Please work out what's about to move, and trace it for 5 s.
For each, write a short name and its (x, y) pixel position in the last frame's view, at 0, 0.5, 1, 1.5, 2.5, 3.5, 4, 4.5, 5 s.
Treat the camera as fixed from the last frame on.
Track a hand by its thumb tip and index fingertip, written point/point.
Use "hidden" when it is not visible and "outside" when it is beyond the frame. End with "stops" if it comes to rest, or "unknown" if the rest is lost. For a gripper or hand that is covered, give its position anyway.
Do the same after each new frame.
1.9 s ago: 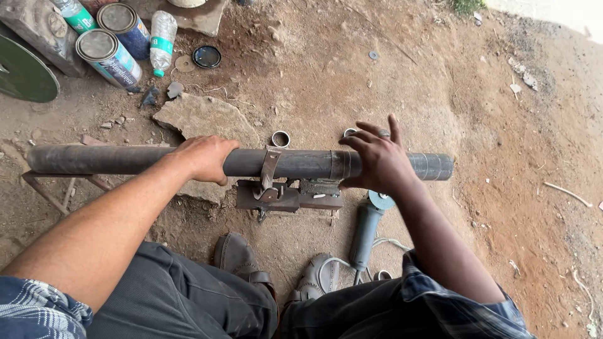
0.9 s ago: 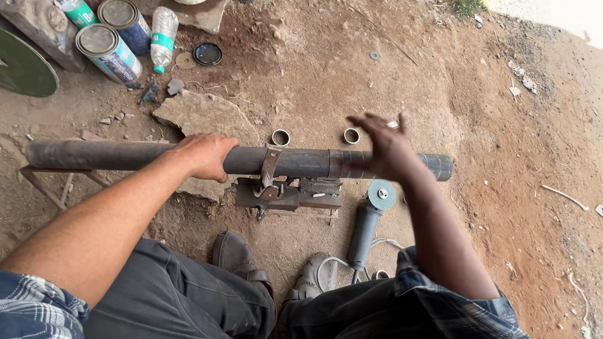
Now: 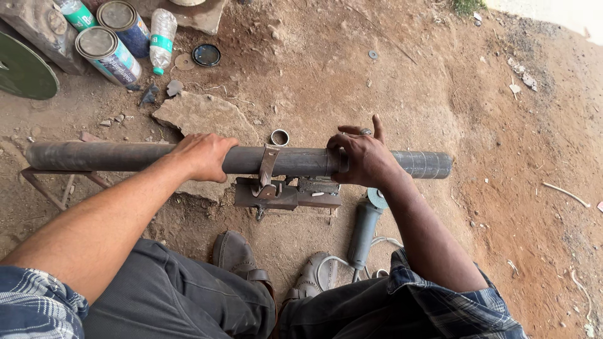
right hand: (338, 180)/(331, 149) (340, 184)/(333, 146) (336, 181)/(336, 159) (386, 116)/(396, 95) (332, 182)/(332, 157) (333, 181)/(329, 144) (355, 155)/(357, 120) (327, 178)/(325, 141) (328, 181)/(323, 143)

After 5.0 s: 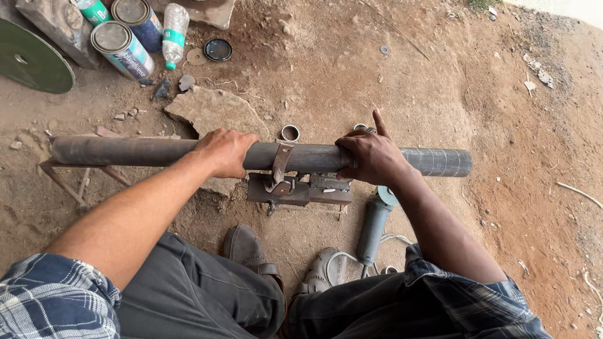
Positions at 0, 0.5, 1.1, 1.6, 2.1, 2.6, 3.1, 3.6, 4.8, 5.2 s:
metal sleeve ring: (347, 158) (344, 160) (367, 161) (352, 159) (345, 161) (352, 160) (351, 160) (348, 159) (347, 158) (344, 156)
right hand: (339, 179)/(334, 142) (344, 178)/(346, 159) (359, 181)/(362, 146) (342, 179)/(346, 143) (346, 182)/(344, 150) (351, 180)/(350, 149) (350, 178)/(348, 147) (342, 178)/(344, 150) (346, 183)/(349, 132) (340, 174)/(343, 150)

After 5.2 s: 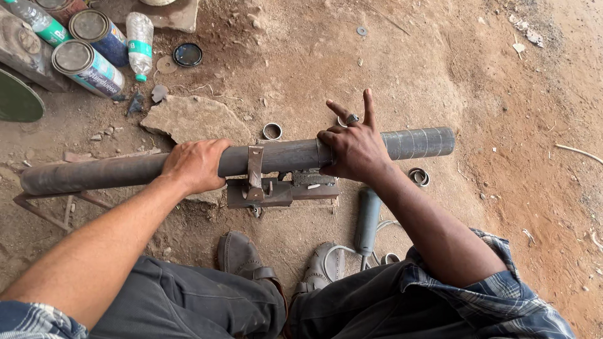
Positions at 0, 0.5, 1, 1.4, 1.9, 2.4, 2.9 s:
right hand: (324, 171)/(325, 145) (323, 174)/(328, 154) (322, 177)/(318, 141) (324, 176)/(322, 149) (354, 168)/(350, 111) (341, 169)/(331, 121) (328, 171)/(317, 135)

